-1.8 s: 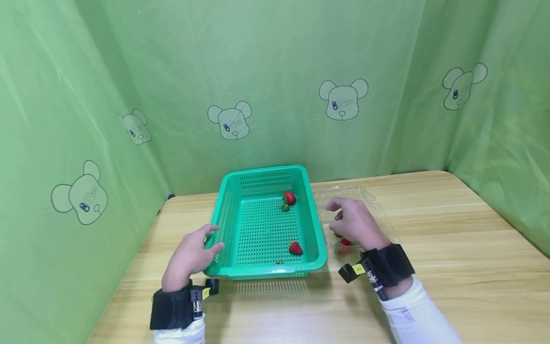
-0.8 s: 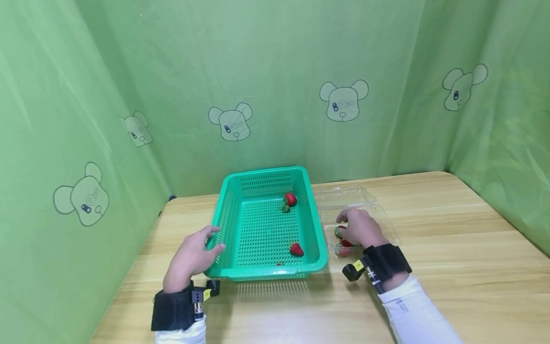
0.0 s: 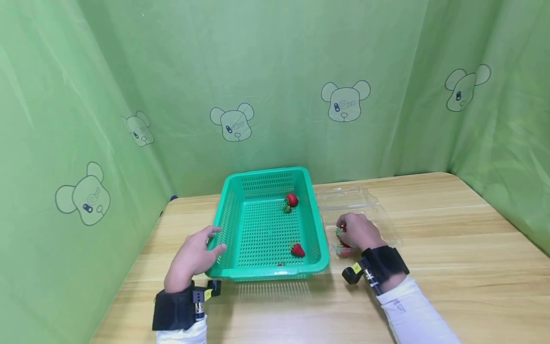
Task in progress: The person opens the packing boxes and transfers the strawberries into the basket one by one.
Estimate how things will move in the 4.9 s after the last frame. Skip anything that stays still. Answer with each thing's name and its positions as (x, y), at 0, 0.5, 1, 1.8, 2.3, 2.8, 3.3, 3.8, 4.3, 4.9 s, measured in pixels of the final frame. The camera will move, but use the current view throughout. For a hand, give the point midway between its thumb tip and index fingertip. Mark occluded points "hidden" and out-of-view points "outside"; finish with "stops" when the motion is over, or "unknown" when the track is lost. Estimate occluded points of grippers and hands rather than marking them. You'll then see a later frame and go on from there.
red strawberry with green leaves: (342, 230) (342, 230) (342, 230) (341, 228) (341, 227) (340, 225) (341, 223) (340, 220) stops
right hand: (351, 230) (351, 231) (352, 230) (351, 229) (350, 226) (350, 225) (350, 222) (348, 219) (347, 217) (345, 215)

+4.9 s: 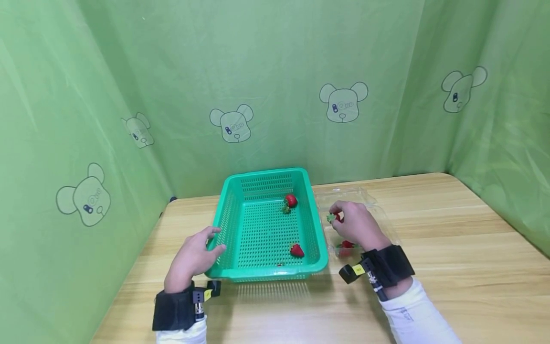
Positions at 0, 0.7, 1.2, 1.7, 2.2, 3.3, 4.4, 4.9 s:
red strawberry with green leaves: (335, 218) (332, 216) (330, 217) (328, 218) (324, 218) (316, 221) (298, 252) (298, 252)
right hand: (343, 216) (341, 215) (339, 215) (335, 216) (332, 217) (323, 220) (318, 222) (330, 217)

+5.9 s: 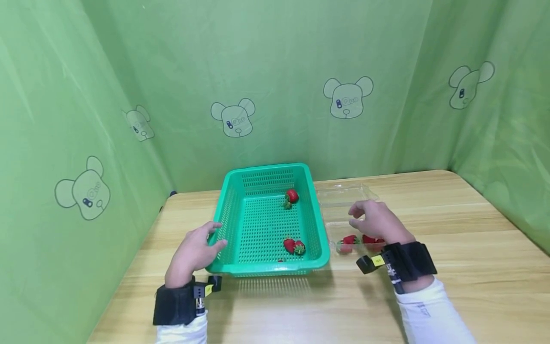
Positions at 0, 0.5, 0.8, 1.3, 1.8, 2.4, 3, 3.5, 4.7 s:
red strawberry with green leaves: (350, 240) (350, 240) (350, 240) (348, 240) (349, 240) (348, 235) (348, 232) (347, 230) (345, 223)
right hand: (361, 219) (364, 233) (363, 238) (362, 239) (363, 241) (361, 236) (359, 234) (358, 231) (355, 224)

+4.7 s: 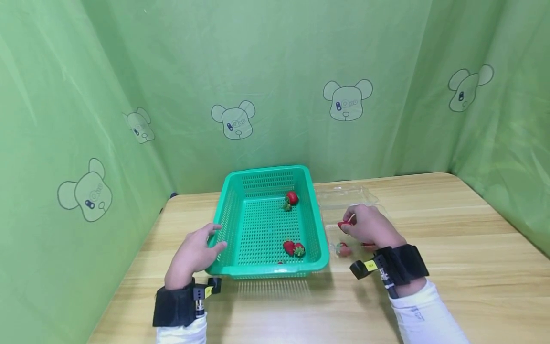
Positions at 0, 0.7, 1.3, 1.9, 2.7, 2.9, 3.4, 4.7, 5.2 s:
red strawberry with green leaves: (345, 225) (342, 224) (340, 221) (340, 219) (337, 218) (336, 217) (332, 219) (320, 226) (315, 228)
right hand: (354, 226) (352, 224) (351, 221) (349, 218) (346, 217) (345, 219) (342, 219) (329, 225) (326, 227)

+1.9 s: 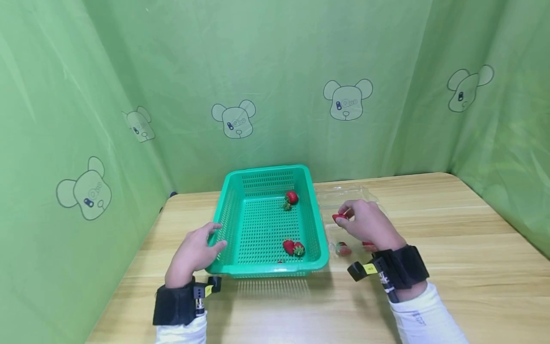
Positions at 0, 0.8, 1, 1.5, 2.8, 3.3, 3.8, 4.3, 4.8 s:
red strawberry with green leaves: (339, 218) (337, 217) (336, 216) (333, 218) (320, 225) (316, 227) (312, 227) (285, 257) (285, 257)
right hand: (349, 218) (346, 217) (345, 218) (342, 219) (329, 224) (325, 226) (323, 227) (325, 224) (329, 223)

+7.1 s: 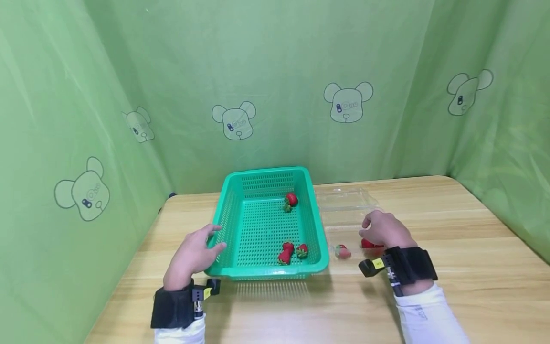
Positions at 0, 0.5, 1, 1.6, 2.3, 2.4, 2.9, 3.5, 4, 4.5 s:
red strawberry with green leaves: (367, 244) (367, 244) (365, 246) (361, 241) (348, 229) (347, 227) (338, 227) (327, 230) (316, 233) (283, 256)
right hand: (375, 232) (377, 238) (376, 243) (372, 233) (356, 222) (355, 220) (346, 218) (335, 220) (324, 227) (323, 226)

